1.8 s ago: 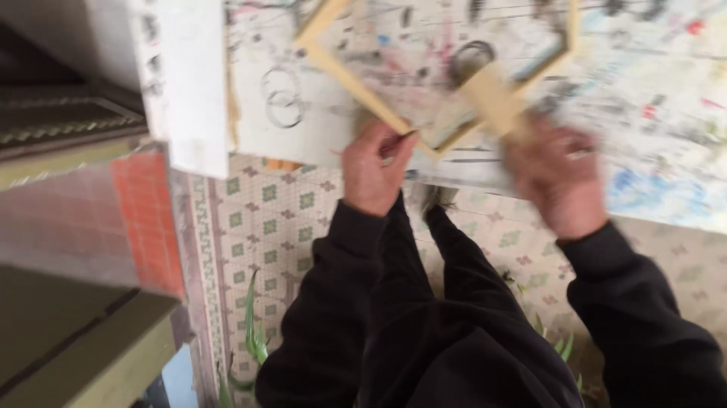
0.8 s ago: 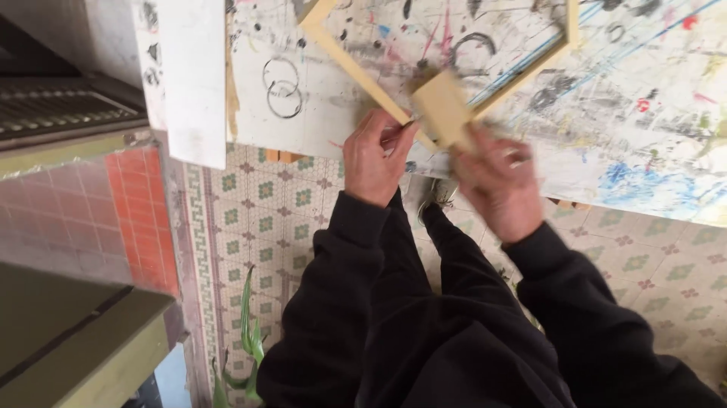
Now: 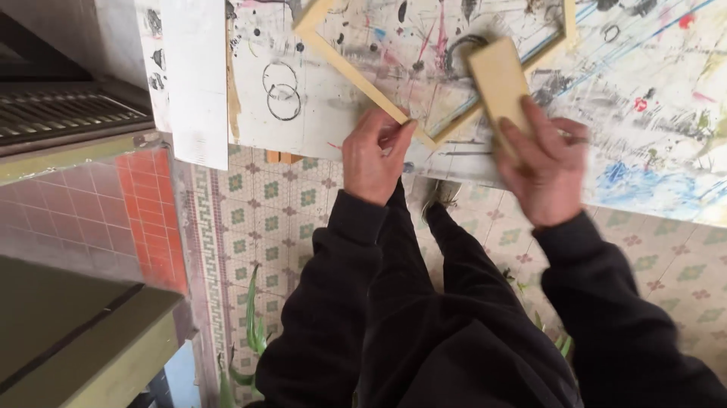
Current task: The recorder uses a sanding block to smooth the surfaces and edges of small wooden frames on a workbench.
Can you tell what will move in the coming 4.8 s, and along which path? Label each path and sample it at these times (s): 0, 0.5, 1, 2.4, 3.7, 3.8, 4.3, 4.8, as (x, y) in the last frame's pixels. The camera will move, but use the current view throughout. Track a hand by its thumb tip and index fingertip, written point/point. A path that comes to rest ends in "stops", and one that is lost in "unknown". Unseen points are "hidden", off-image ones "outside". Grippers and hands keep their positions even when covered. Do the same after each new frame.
rectangular wooden frame: (434, 34) (513, 17) (652, 74) (560, 102) (553, 98) (550, 90) (550, 92) (560, 93)
wooden sanding block: (509, 100) (568, 162) (526, 164) (480, 125) (450, 122) (455, 131) (448, 119) (484, 101)
left hand: (407, 129)/(397, 125) (455, 135)/(451, 119) (558, 150)/(544, 115) (427, 161)/(425, 146) stops
right hand: (498, 146)/(503, 121) (558, 217)/(565, 191) (511, 195)/(516, 164) (483, 176)/(480, 149) (450, 180)/(449, 150) (468, 181)/(454, 160) (452, 179)/(448, 147) (477, 162)/(481, 123)

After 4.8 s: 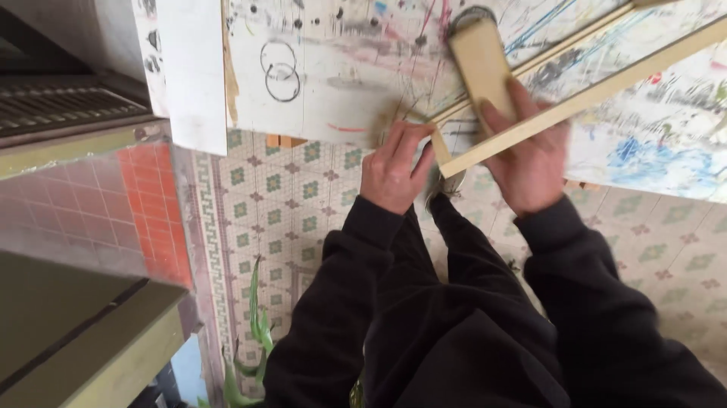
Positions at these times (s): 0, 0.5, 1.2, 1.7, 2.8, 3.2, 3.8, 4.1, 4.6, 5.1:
rectangular wooden frame: (574, 66) (572, 64) (576, 65) (583, 56) (591, 62) (575, 62) (582, 65) (591, 64) (603, 70) (585, 62)
wooden sanding block: (491, 79) (461, 110) (496, 80) (469, 111) (510, 76) (517, 93) (498, 103) (502, 91) (582, 43) (502, 76)
left hand: (426, 145)/(423, 127) (429, 142)/(426, 127) (428, 143)/(424, 126) (430, 140)/(430, 124) (449, 123)/(453, 105) (446, 126)/(450, 108) (449, 124)/(458, 103) stops
right hand: (484, 145)/(489, 103) (472, 169)/(464, 135) (487, 143)/(494, 102) (474, 161)/(466, 137) (492, 136)/(505, 104) (515, 125)/(523, 93) (501, 151)/(497, 122) (494, 144)/(504, 112) (515, 129)/(519, 99) (503, 131)/(500, 98)

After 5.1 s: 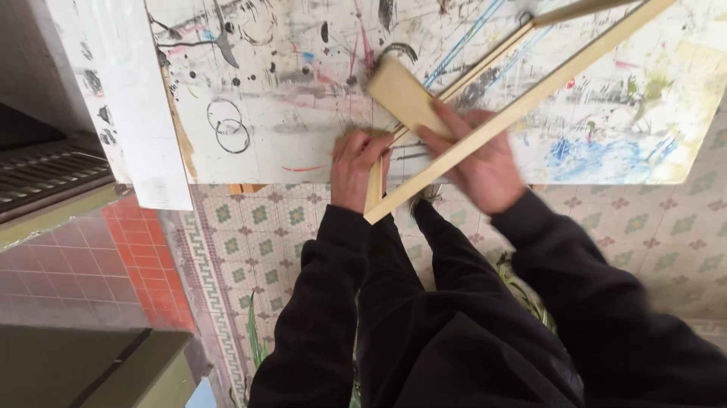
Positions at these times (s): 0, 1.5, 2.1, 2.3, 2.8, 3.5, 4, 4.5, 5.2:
rectangular wooden frame: (494, 86) (485, 105) (479, 96) (455, 104) (453, 102) (450, 110) (449, 105) (455, 102) (441, 115)
wooden sanding block: (420, 111) (499, 57) (503, 47) (469, 96) (478, 76) (501, 83) (480, 89) (511, 44) (481, 94)
right hand: (433, 158)/(422, 131) (504, 114)/(503, 80) (500, 114)/(493, 88) (485, 122)/(475, 98) (501, 98)/(494, 73) (499, 107)/(497, 92) (496, 108)/(486, 91) (505, 92)/(503, 70) (491, 116)/(479, 91)

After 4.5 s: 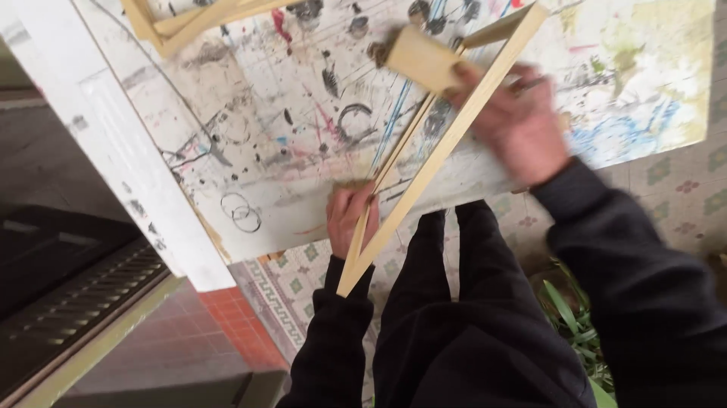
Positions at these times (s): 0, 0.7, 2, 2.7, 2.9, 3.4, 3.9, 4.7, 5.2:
rectangular wooden frame: (429, 134) (418, 150) (431, 142) (426, 144) (437, 145) (420, 148) (401, 127) (384, 127) (421, 154)
wooden sanding block: (454, 77) (442, 128) (477, 79) (432, 112) (473, 90) (425, 145) (473, 84) (472, 105) (457, 83)
right hand: (465, 120)/(453, 103) (461, 143)/(436, 129) (488, 126)/(471, 105) (460, 140)/(444, 125) (478, 134)/(467, 112) (447, 153)/(434, 137) (485, 121)/(465, 106) (480, 134)/(461, 121) (475, 124)/(460, 100)

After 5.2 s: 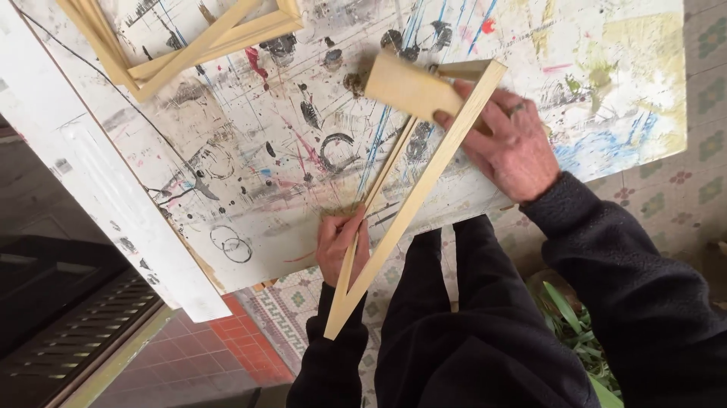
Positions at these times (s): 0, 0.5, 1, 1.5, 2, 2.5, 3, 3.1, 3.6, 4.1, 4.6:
rectangular wooden frame: (407, 170) (403, 172) (398, 171) (400, 172) (406, 167) (406, 171) (330, 146) (340, 129) (328, 138) (343, 119) (358, 119)
wooden sanding block: (437, 100) (448, 109) (436, 120) (421, 131) (422, 103) (447, 112) (429, 138) (457, 93) (427, 130) (397, 115) (422, 136)
right hand: (458, 139)/(441, 117) (460, 134)/(440, 113) (471, 138)/(448, 120) (447, 150)/(422, 135) (446, 139)/(427, 123) (465, 137)/(447, 131) (452, 147)/(429, 137) (462, 128)/(450, 107) (453, 139)/(429, 124) (427, 141)/(408, 134) (439, 159)/(422, 143)

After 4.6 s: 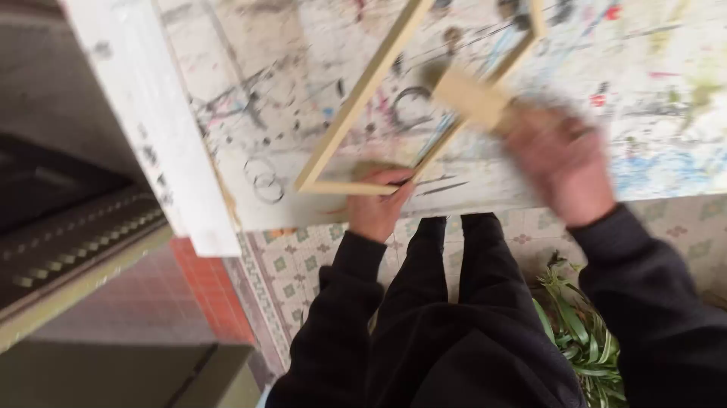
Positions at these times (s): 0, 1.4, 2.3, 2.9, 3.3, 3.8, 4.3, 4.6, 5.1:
rectangular wooden frame: (429, 85) (434, 85) (418, 79) (422, 78) (419, 73) (417, 75) (577, 166) (560, 176) (554, 157)
wooden sanding block: (500, 116) (462, 118) (445, 138) (443, 139) (429, 152) (558, 159) (467, 145) (462, 142) (444, 156)
left hand: (410, 183)/(406, 170) (396, 186)/(385, 168) (387, 183)/(349, 149) (390, 183)/(349, 146) (392, 185)/(356, 150) (365, 207)/(347, 151) (460, 238)/(487, 198) (454, 275)/(444, 214) (419, 209)/(418, 193)
right hand: (510, 144)/(499, 123) (463, 164)/(456, 143) (449, 193)/(439, 168) (444, 192)/(440, 170) (459, 200)/(444, 179) (551, 215)/(560, 184) (467, 196)/(464, 170) (464, 192)/(458, 161) (461, 187)/(456, 165)

